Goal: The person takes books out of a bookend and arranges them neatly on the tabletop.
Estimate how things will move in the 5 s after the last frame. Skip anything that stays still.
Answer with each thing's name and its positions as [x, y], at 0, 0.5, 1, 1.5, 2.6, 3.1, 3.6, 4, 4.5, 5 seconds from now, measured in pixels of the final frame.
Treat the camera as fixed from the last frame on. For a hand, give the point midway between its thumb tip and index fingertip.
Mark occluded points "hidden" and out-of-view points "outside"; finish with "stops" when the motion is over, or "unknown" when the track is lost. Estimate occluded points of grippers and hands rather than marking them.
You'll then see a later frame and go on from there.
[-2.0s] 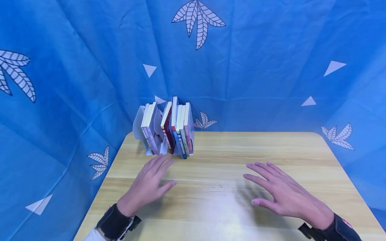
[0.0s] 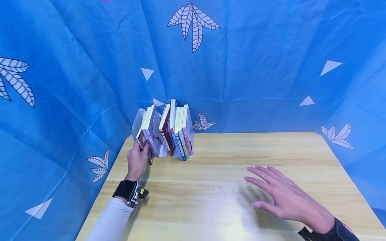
red-brown Sherlock Holmes book: [144, 137] [138, 146] [131, 153] [152, 161] [208, 183] [218, 188] [222, 193] [223, 182] [230, 152] [224, 145]
left hand: [141, 144] [131, 152] [119, 163] [139, 169] [189, 185] [199, 190] [203, 192] [198, 182] [172, 159] [154, 149]
right hand: [244, 191] [245, 191] [242, 191] [241, 187] [240, 181] [234, 197] [233, 194] [235, 183] [238, 156] [231, 149]

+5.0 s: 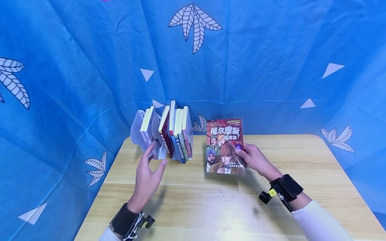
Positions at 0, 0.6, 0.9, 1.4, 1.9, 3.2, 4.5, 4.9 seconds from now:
red-brown Sherlock Holmes book: [225, 147] [218, 145] [216, 147] [212, 149] [209, 149] [206, 152] [209, 152] [209, 152]
purple and cream book with boat picture: [148, 133] [148, 133] [148, 133] [148, 133] [148, 133] [146, 132] [144, 136] [142, 144]
left hand: [154, 152] [142, 149] [141, 148] [140, 147] [142, 146] [144, 141] [143, 150] [138, 156]
right hand: [232, 151] [225, 149] [222, 151] [218, 153] [216, 154] [216, 156] [220, 160] [220, 163]

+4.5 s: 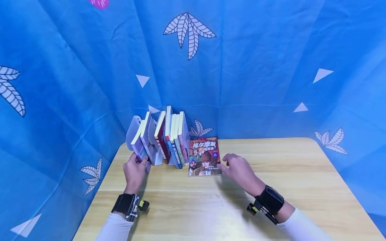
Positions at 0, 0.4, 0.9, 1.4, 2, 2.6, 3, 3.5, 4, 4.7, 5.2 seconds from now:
purple and cream book with boat picture: [140, 142] [138, 149] [132, 155] [131, 163] [157, 172] [182, 182] [194, 190] [199, 191] [202, 189] [222, 162] [237, 148]
left hand: [139, 155] [134, 161] [126, 167] [121, 177] [147, 182] [171, 189] [181, 193] [187, 193] [188, 188] [173, 171] [150, 155]
right hand: [217, 164] [217, 167] [219, 168] [217, 170] [214, 173] [213, 177] [209, 185] [208, 191] [211, 188] [229, 159] [243, 144]

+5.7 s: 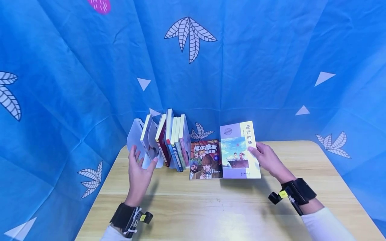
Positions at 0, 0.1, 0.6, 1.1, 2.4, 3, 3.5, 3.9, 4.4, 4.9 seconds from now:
purple and cream book with boat picture: [239, 151] [240, 151] [238, 153] [237, 156] [236, 157] stops
white book with red deer: [148, 139] [148, 139] [148, 139] [147, 138] [147, 137] [147, 138] [146, 138] [144, 139] [142, 146] [143, 153]
left hand: [139, 151] [139, 150] [143, 147] [143, 146] [145, 146] [147, 146] [145, 148] [143, 149] [139, 157] [137, 164]
right hand: [245, 146] [244, 146] [242, 147] [240, 149] [243, 157] [244, 158] [245, 157] [246, 155] [244, 160] [245, 162]

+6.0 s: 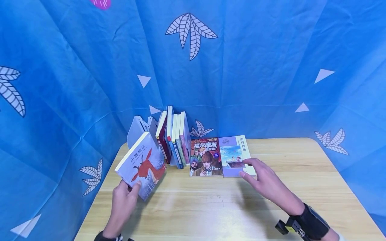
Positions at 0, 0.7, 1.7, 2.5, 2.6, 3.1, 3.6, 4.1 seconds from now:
white book with red deer: [143, 166] [160, 174] [199, 194] [208, 199] [208, 199] [211, 198] [222, 188] [233, 180]
left hand: [133, 177] [150, 183] [186, 198] [194, 201] [195, 201] [192, 200] [179, 181] [164, 164]
right hand: [237, 166] [232, 171] [216, 190] [215, 198] [216, 198] [220, 195] [230, 185] [242, 174]

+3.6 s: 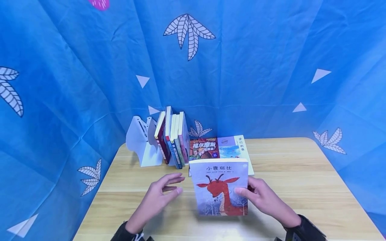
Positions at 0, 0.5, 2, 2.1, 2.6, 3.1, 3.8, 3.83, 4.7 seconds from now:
white book with red deer: [220, 187] [231, 179] [269, 149] [270, 148] [271, 148] [269, 149] [269, 152] [269, 152] [266, 156]
left hand: [178, 181] [163, 163] [156, 139] [156, 138] [156, 139] [157, 140] stops
right hand: [229, 185] [240, 173] [274, 143] [275, 142] [276, 142] [274, 142] [272, 146] [273, 146] [275, 157]

